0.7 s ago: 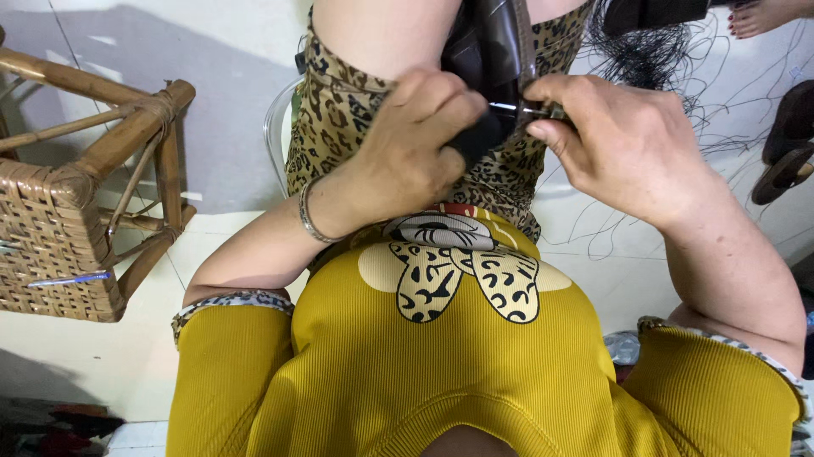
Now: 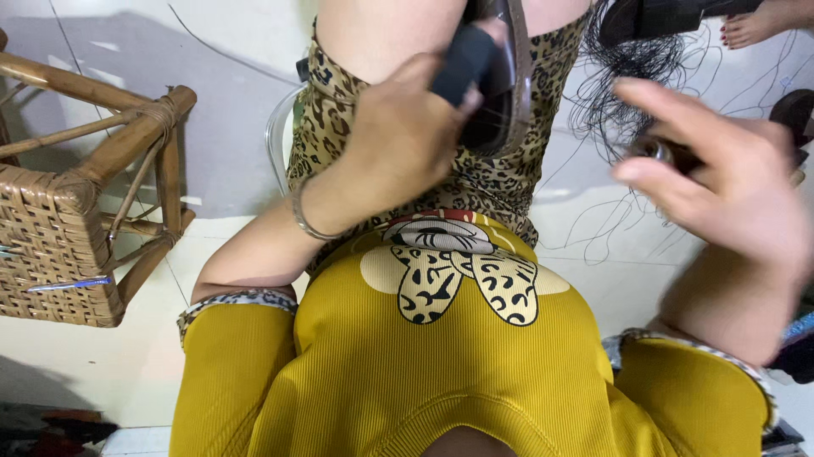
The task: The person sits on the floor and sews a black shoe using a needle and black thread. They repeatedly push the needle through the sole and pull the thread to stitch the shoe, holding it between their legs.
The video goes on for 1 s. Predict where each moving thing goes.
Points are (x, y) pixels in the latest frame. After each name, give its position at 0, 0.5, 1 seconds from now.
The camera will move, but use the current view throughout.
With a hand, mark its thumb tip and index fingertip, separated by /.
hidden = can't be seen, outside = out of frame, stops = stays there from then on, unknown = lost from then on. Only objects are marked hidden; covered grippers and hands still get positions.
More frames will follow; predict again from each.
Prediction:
sewing awl with metal needle: (664, 152) (532, 173) (611, 120)
left hand: (474, 97)/(487, 37) (497, 168)/(511, 110) (434, 134)/(463, 146)
right hand: (620, 162)/(620, 106) (525, 146)/(529, 137) (585, 104)/(612, 45)

